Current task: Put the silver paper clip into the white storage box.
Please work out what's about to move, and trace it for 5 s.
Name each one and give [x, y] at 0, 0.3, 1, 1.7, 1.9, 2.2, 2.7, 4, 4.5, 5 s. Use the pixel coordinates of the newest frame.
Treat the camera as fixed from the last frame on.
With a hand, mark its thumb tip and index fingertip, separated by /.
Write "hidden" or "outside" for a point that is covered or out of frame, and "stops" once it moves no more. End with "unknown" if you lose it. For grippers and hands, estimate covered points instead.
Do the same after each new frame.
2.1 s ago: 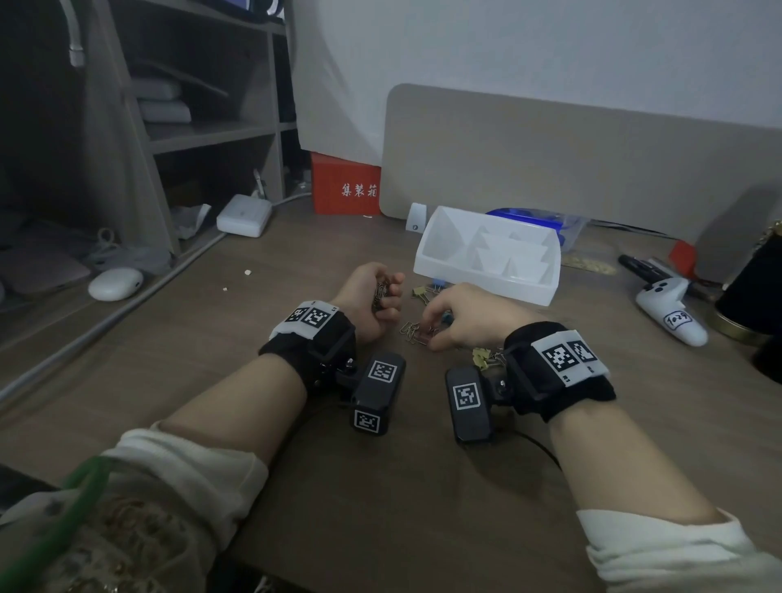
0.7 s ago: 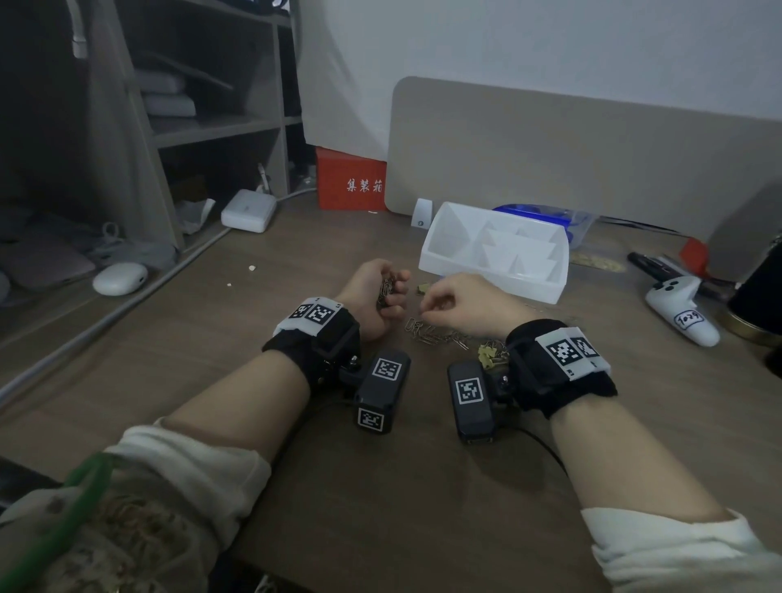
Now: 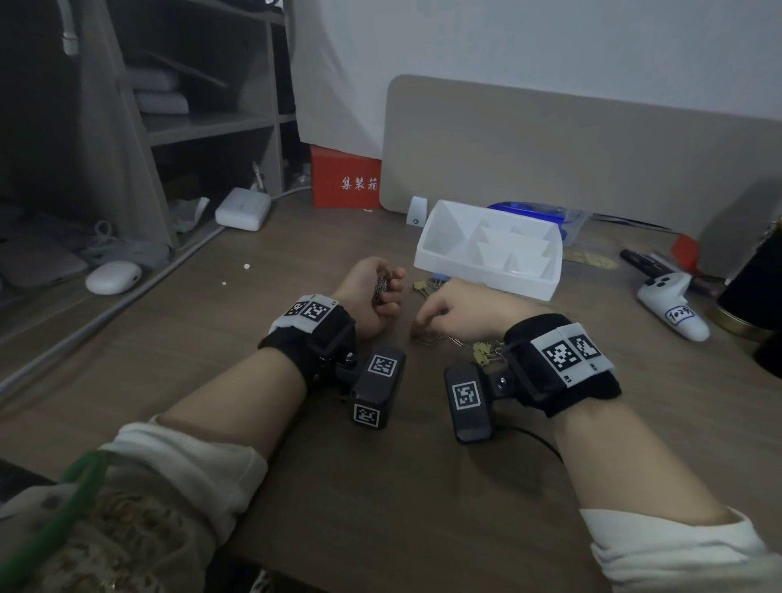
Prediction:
bunch of silver paper clips: [380, 286] [379, 288] [380, 286] [381, 287] [381, 286] [382, 287] [381, 286] [381, 290] [404, 308] [408, 304]
left hand: [390, 267]/[399, 276] [389, 267]/[399, 275] [389, 267]/[399, 275] [389, 266]/[400, 275] [389, 267]/[400, 275] [390, 266]/[401, 276] [390, 266]/[401, 276] [392, 269]/[402, 278] [421, 281]/[429, 300] [418, 286]/[422, 287]
right hand: [430, 322]/[402, 335] [444, 312]/[424, 319] [452, 324]/[423, 324] [423, 349]/[420, 320] [423, 349]/[428, 323] [421, 346]/[414, 328] [421, 337]/[412, 330] [435, 293]/[430, 294] [414, 260]/[412, 260] [407, 284]/[401, 279]

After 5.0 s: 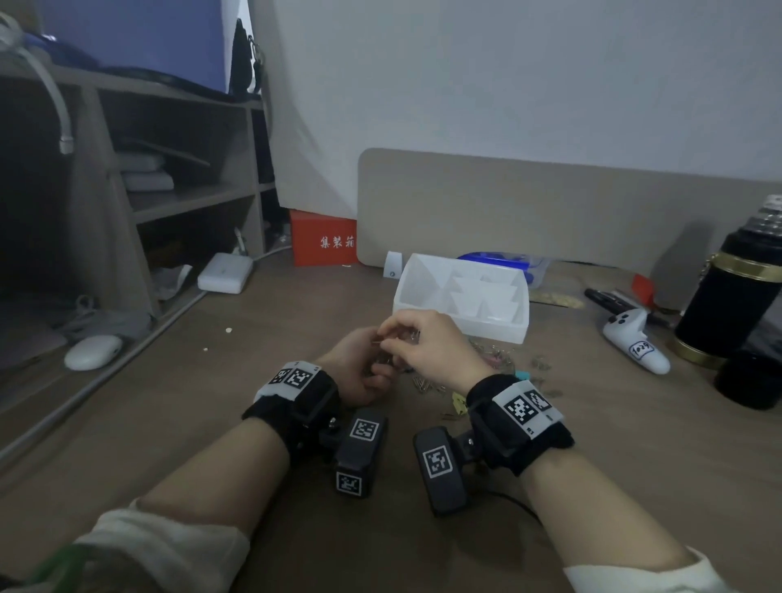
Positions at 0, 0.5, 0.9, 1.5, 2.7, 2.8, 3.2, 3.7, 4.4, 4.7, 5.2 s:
left hand: [395, 341]/[398, 343] [399, 342]/[403, 353] [397, 345]/[402, 357] [397, 344]/[402, 356] [408, 335]/[416, 345] [413, 339]/[413, 346] [402, 325]/[392, 339] [402, 323]/[393, 340] [407, 329]/[398, 344] [408, 328]/[398, 344] [403, 332]/[412, 347]
right hand: [384, 341]/[377, 336] [410, 359]/[430, 359] [432, 373]/[430, 359] [440, 373]/[434, 354] [398, 335]/[389, 327] [407, 325]/[397, 312] [469, 286]/[461, 279] [455, 338]/[430, 321] [449, 355]/[442, 345] [445, 361]/[445, 361] [447, 341]/[448, 338]

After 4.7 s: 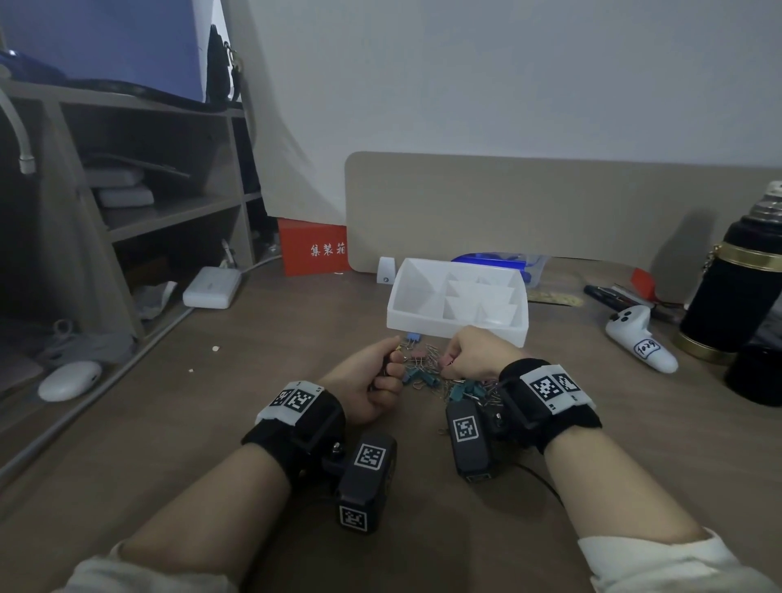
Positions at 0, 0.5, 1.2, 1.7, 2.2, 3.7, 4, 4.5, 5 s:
left hand: [402, 338]/[392, 355] [397, 341]/[406, 359] [400, 344]/[406, 360] [403, 347]/[406, 360] [403, 348]/[403, 359] [398, 347]/[402, 353] [398, 348]/[401, 354] [394, 354]/[404, 355] [393, 348]/[403, 355]
right hand: [443, 369]/[443, 369] [444, 348]/[445, 344] [448, 352]/[441, 323] [438, 370]/[421, 356] [441, 360]/[438, 360] [382, 355]/[377, 355] [384, 360]/[376, 363] [369, 348]/[378, 370] [373, 355]/[370, 354]

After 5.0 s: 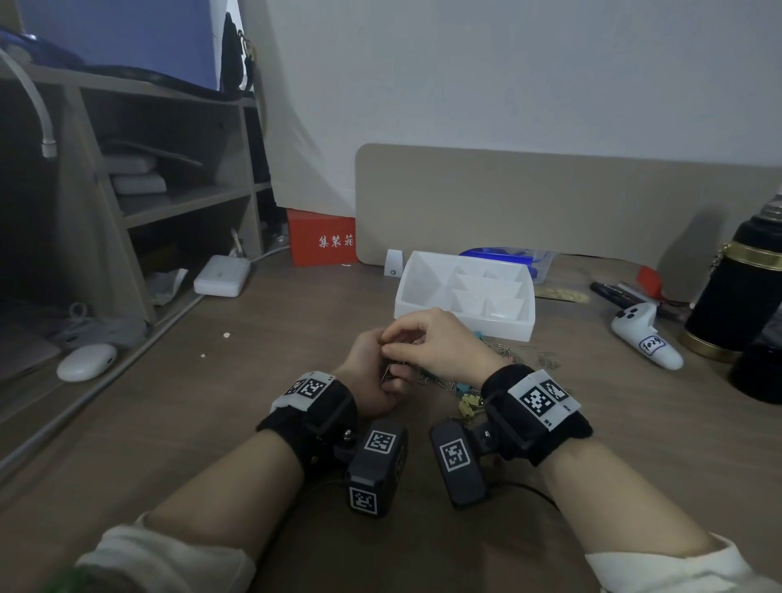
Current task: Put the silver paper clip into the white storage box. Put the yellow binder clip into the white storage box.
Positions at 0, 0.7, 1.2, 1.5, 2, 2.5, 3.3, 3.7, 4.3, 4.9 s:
bunch of silver paper clips: [387, 367] [398, 355] [395, 279] [403, 284] [414, 291] [424, 297] stops
left hand: [402, 338]/[413, 345] [422, 335]/[412, 347] [413, 259]/[405, 269] [430, 234]/[431, 251] [434, 239]/[439, 260] [414, 233]/[436, 262] [377, 253]/[412, 267] [364, 284]/[396, 290] [369, 304]/[400, 310] [367, 311]/[398, 321]
right hand: [383, 344]/[380, 344] [424, 303]/[410, 319] [437, 248]/[422, 260] [431, 225]/[412, 247] [428, 238]/[406, 262] [432, 239]/[403, 266] [441, 296]/[434, 292] [420, 371]/[419, 354] [473, 336]/[464, 335] [398, 389]/[418, 356]

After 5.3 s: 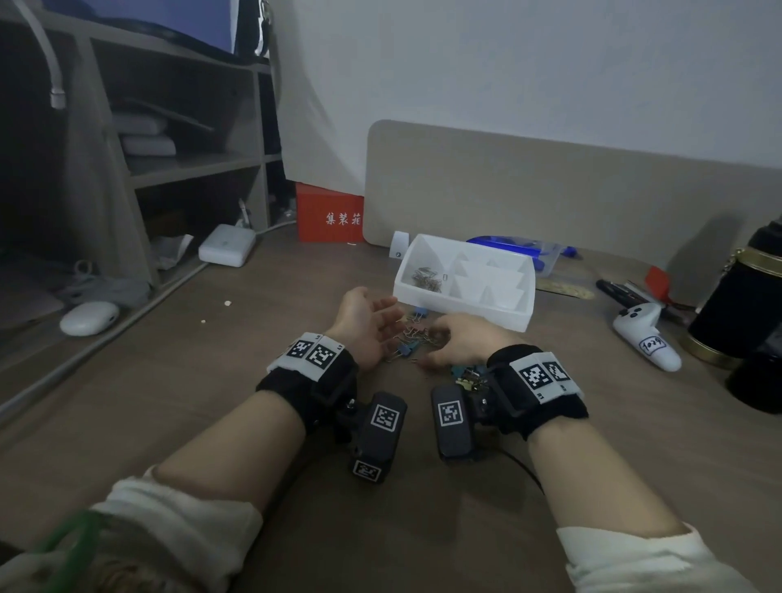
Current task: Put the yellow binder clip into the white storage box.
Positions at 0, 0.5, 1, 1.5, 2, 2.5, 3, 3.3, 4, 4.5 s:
small bunch of silver paper clips: hidden hidden hidden hidden [394, 315] [370, 317] [364, 315] [366, 318] [368, 322] [371, 323]
left hand: [369, 291]/[399, 302] [372, 293]/[403, 305] [370, 290]/[401, 301] [401, 296]/[436, 303] [396, 304]/[410, 308] [373, 295]/[387, 306] [371, 298]/[383, 297] [374, 301]/[389, 300] [380, 302]/[393, 304] [383, 304]/[394, 304]
right hand: [415, 360]/[429, 333] [421, 344]/[420, 340] [441, 334]/[432, 344] [400, 298]/[396, 300] [413, 286]/[402, 283] [391, 363]/[399, 355] [432, 312]/[447, 320] [433, 315]/[441, 313] [438, 322]/[455, 315] [425, 327]/[410, 316]

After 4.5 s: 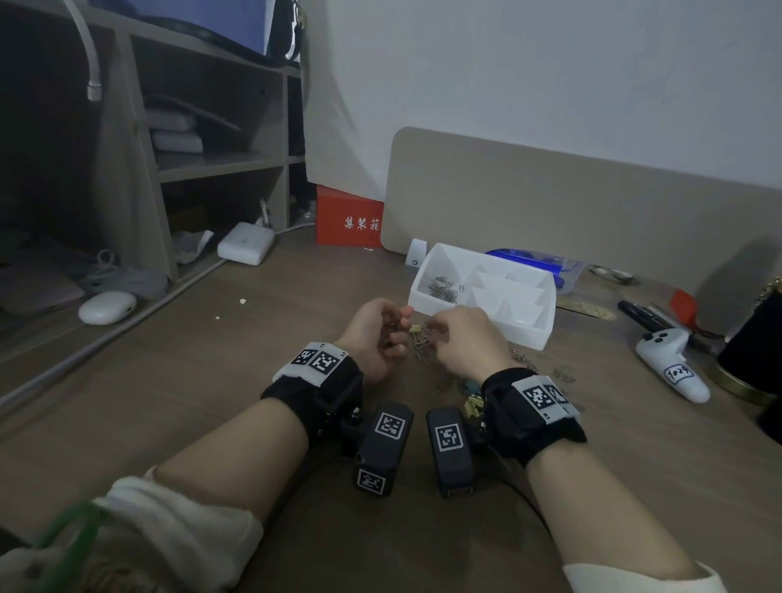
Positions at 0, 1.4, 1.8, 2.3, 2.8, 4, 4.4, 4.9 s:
left hand: [399, 312]/[411, 313] [398, 315]/[411, 316] [402, 320]/[412, 323] [405, 309]/[410, 320] [410, 323]/[418, 324] stops
right hand: [440, 339]/[425, 327] [437, 340]/[412, 338] [456, 345]/[426, 337] [453, 366]/[426, 358] [460, 374]/[455, 372] [442, 333]/[445, 364] [461, 324]/[468, 358] [435, 359]/[439, 348]

